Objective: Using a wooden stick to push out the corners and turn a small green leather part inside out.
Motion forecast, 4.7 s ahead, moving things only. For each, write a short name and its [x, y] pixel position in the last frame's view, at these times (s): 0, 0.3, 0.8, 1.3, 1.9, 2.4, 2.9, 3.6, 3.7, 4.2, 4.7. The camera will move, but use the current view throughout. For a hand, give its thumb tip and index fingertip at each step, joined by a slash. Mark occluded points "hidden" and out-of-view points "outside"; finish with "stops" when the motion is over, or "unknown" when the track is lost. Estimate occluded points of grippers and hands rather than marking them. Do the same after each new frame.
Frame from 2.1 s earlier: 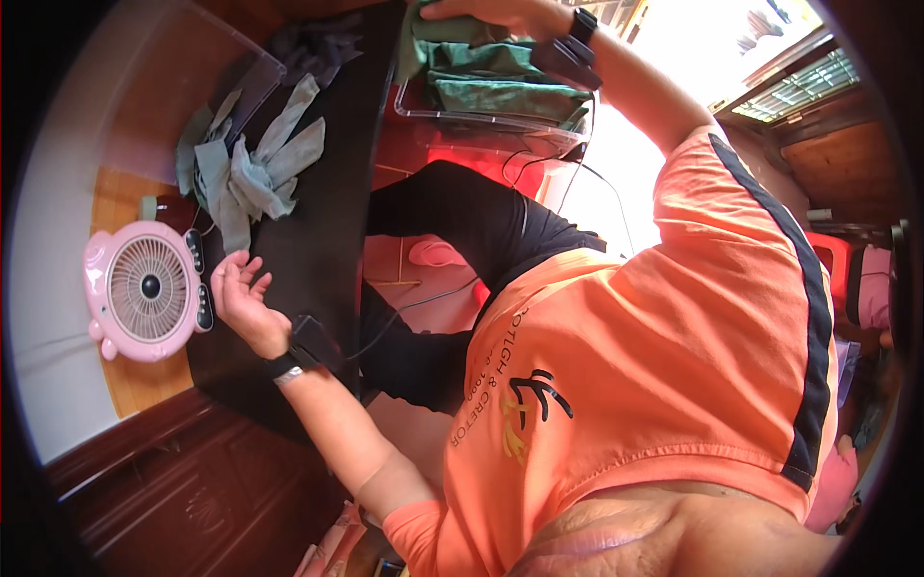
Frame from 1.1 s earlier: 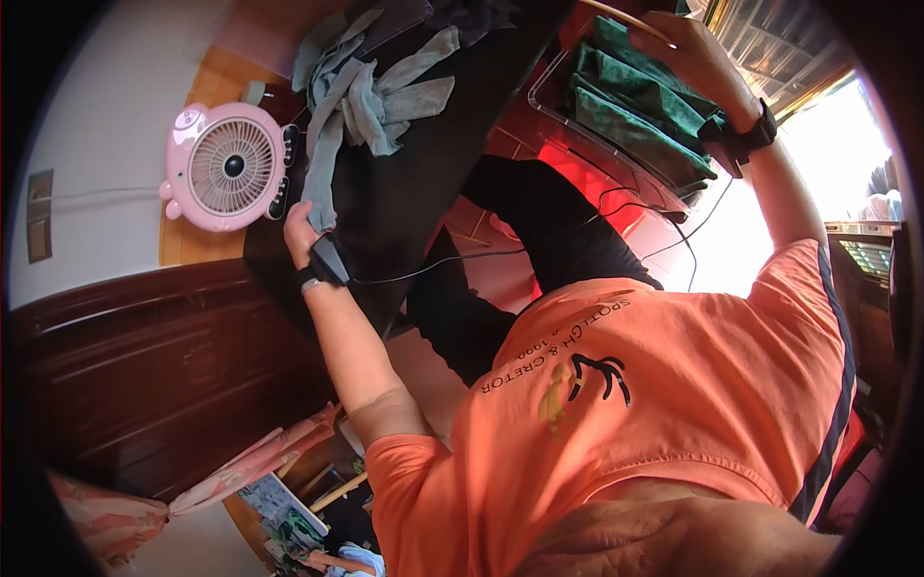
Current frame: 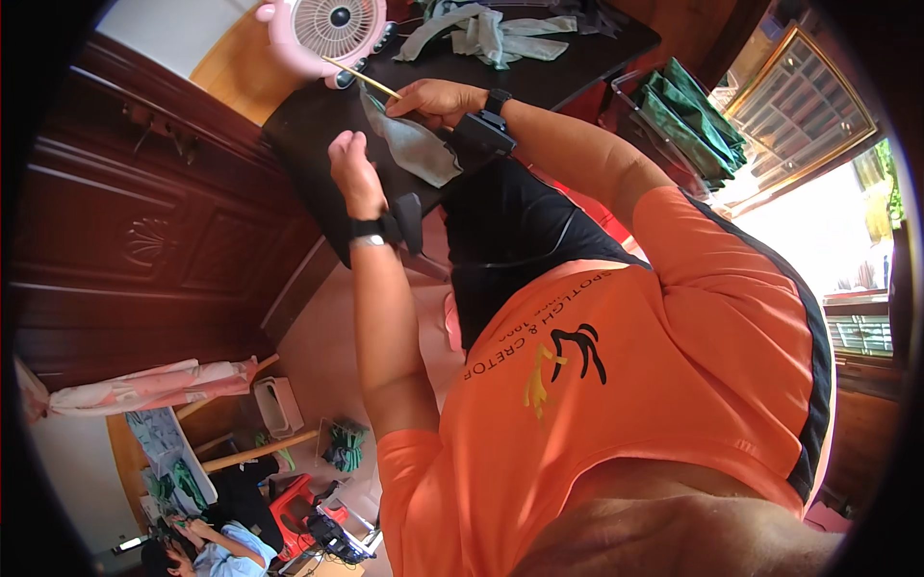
thin wooden stick: [370, 81] [354, 79] [360, 100] [355, 86] [345, 99] [354, 87] [343, 97] [328, 110] [329, 110] [332, 113] [326, 130]
small green leather piece with pale backing: [411, 146] [378, 132] [369, 141] [375, 146] [355, 137] [382, 140] [376, 145] [376, 149] stops
left hand: [354, 133]/[356, 132] [348, 116]/[347, 107] [343, 123]/[331, 111] [339, 130]/[334, 127] [342, 128]/[327, 117] [367, 119]/[368, 119] [366, 125]/[368, 129] [353, 125]/[359, 126] [355, 122]/[363, 126] [362, 128]/[364, 133] [363, 134]/[367, 136]
right hand: [387, 117]/[388, 122] [368, 111]/[373, 118] [370, 124]/[377, 129] [364, 111]/[370, 120] [361, 130]/[368, 135] [359, 121]/[372, 124] [361, 120]/[370, 133] [363, 123]/[365, 121] [362, 122]/[364, 122] [365, 126]/[375, 134] [371, 129]/[375, 126]

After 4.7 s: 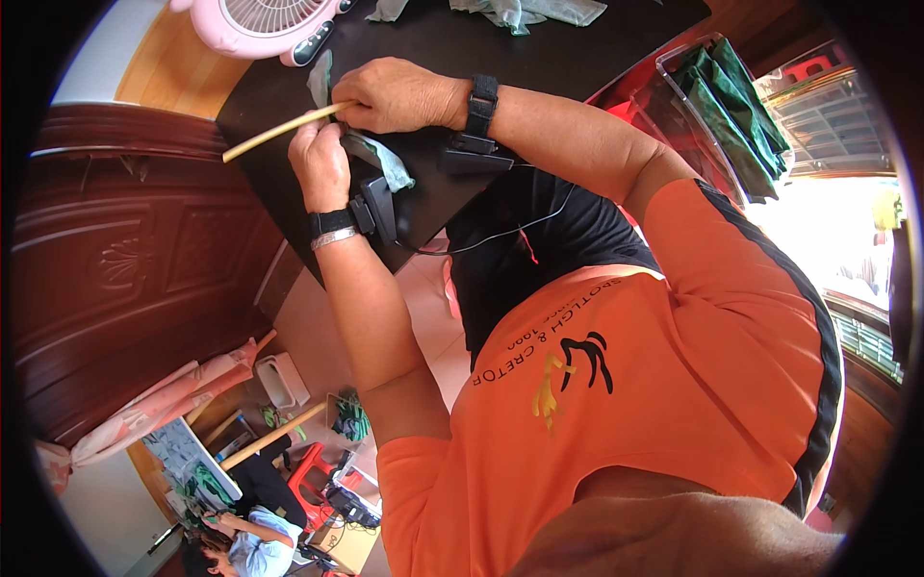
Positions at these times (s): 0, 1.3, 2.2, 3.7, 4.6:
thin wooden stick: [289, 125] [284, 127] [282, 104] [285, 87] [283, 101]
small green leather piece with pale backing: [361, 146] [365, 151] [353, 146] [339, 144] [338, 131]
left hand: [338, 119]/[344, 121] [321, 115]/[320, 107] [324, 117]/[330, 95] [304, 127]/[316, 109] [305, 122]/[319, 98]
right hand: [347, 117]/[353, 110] [345, 117]/[348, 111] [339, 104]/[346, 101] [330, 109]/[336, 104] [336, 126]/[325, 101]

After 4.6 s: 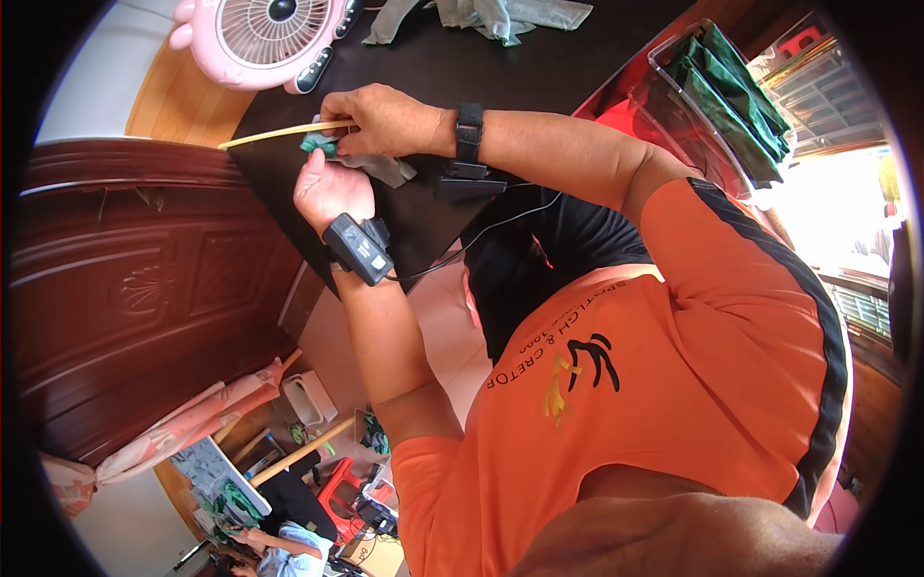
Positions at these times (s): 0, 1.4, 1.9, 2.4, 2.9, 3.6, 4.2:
thin wooden stick: [290, 130] [289, 140] [292, 121] [294, 128] [292, 131] [320, 127] [355, 138]
small green leather piece with pale backing: [346, 154] [348, 156] [354, 147] [353, 150] [352, 142] [333, 189] [337, 185]
left hand: [314, 149]/[325, 124] [319, 154]/[322, 133] [337, 138]/[335, 127] [325, 138]/[326, 131] [330, 142]/[335, 124] [274, 174]/[290, 157] [289, 159]/[306, 152]
right hand: [344, 150]/[331, 126] [346, 144]/[338, 129] [345, 128]/[338, 120] [346, 131]/[334, 121] [346, 127]/[339, 118] [370, 97]/[366, 91] [404, 107]/[401, 101]

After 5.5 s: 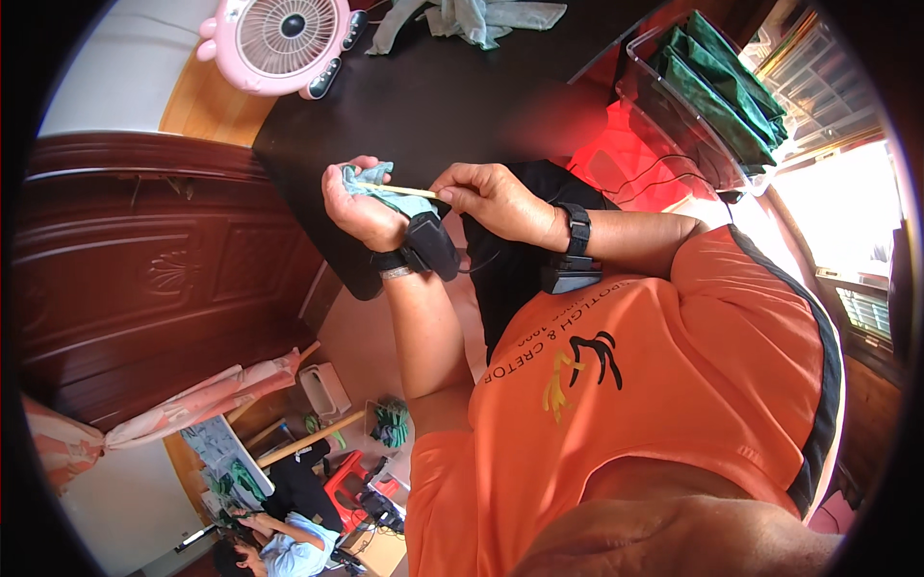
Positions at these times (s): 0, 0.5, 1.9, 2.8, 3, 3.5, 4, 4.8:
thin wooden stick: [400, 190] [407, 184] [406, 197] [419, 183] [425, 171] [428, 183] [437, 197] [443, 189]
small green leather piece with pale backing: [381, 190] [390, 191] [371, 207] [393, 184] [403, 176] [400, 187] [405, 198] [399, 183]
left hand: [324, 168]/[350, 165] [329, 175]/[358, 160] [330, 193]/[361, 171] [376, 180]/[393, 159] [362, 193]/[347, 170] [350, 204]/[341, 197] [371, 196]/[352, 185] [412, 190]/[390, 164]
right hand: [439, 193]/[434, 197] [447, 190]/[437, 194] [453, 200]/[445, 202] [452, 189]/[447, 197] [467, 179]/[460, 177] [472, 192]/[469, 190] stops

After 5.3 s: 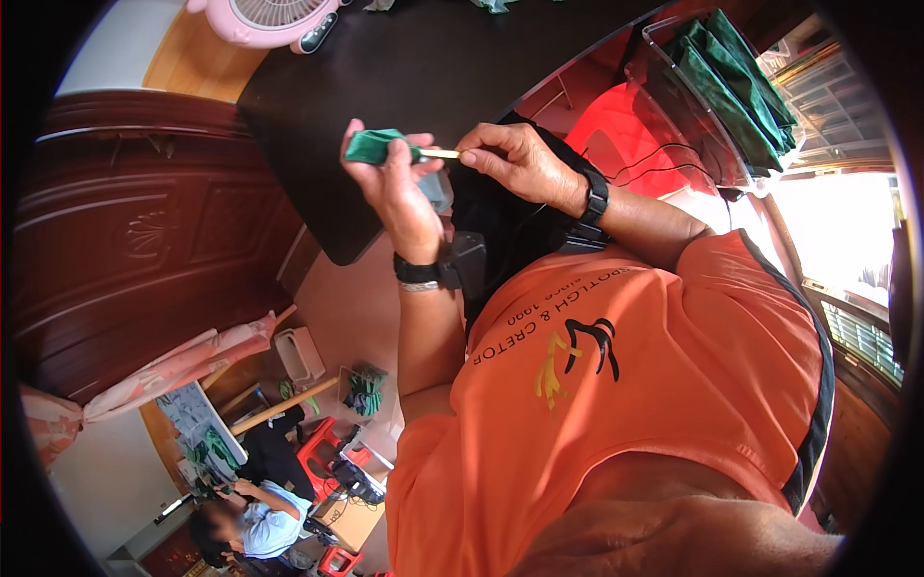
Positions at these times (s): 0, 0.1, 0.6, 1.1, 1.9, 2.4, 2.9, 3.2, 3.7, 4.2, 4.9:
thin wooden stick: [436, 153] [445, 155] [442, 149] [432, 152] [449, 181] hidden hidden hidden hidden hidden [466, 143]
small green leather piece with pale backing: [387, 149] [393, 143] [394, 139] [379, 154] [409, 180] [435, 180] [434, 179] [425, 182] [419, 188] [431, 144] [421, 138]
left hand: [399, 139]/[371, 122] [411, 139]/[385, 120] [396, 148]/[385, 130] [370, 146]/[364, 130] [311, 143]/[346, 123] [303, 150]/[362, 130] [310, 147]/[364, 129] [302, 142]/[356, 125] [304, 140]/[372, 123] [323, 144]/[373, 109] [373, 149]/[390, 141]
right hand: [464, 159]/[463, 159] [466, 158]/[462, 162] [463, 157]/[459, 172] [468, 155]/[467, 150] [464, 177]/[460, 200] [474, 176]/[468, 184] [468, 177]/[466, 187] [472, 181]/[469, 188] [469, 183]/[464, 189] [479, 152]/[480, 148] [478, 151]/[482, 141]

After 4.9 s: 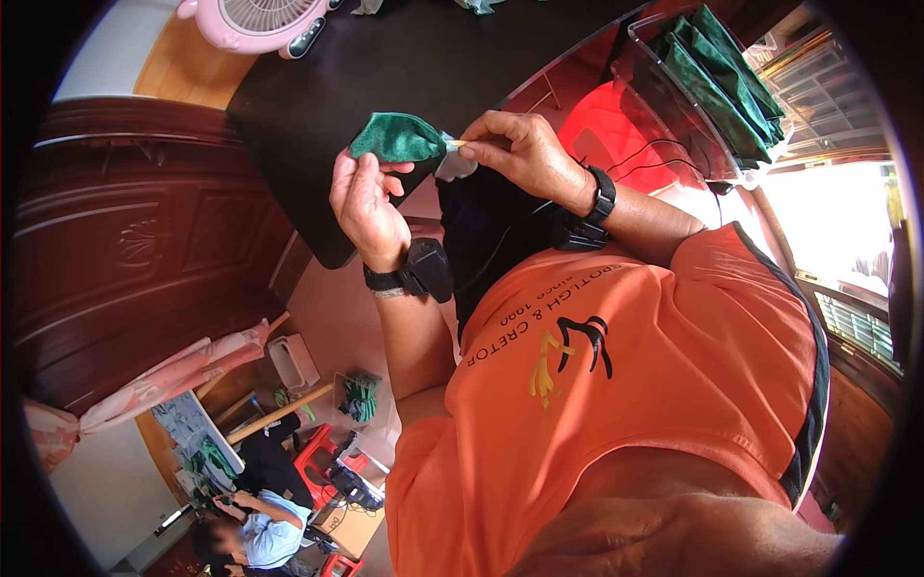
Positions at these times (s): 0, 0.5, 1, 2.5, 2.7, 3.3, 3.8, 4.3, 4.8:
thin wooden stick: [453, 144] [453, 139] [458, 151] hidden hidden [451, 128] [450, 133] [446, 144] [430, 145]
small green leather piece with pale backing: [409, 140] [404, 139] [406, 152] [410, 157] [415, 170] [424, 127] [411, 135] [411, 153] [375, 183]
left hand: [361, 152]/[378, 144] [348, 162]/[341, 143] [372, 162]/[348, 132] [354, 172]/[357, 147] [361, 176]/[363, 157] [431, 155]/[417, 141] [440, 165]/[437, 141] [436, 181]/[442, 154] [371, 175]/[371, 168]
right hand: [466, 151]/[469, 141] [466, 147]/[467, 145] [465, 159]/[466, 152] [463, 161]/[463, 165] [459, 171]/[464, 180] [459, 132]/[454, 140] [457, 139]/[451, 134] [458, 150]/[453, 140] [479, 153]/[477, 139]

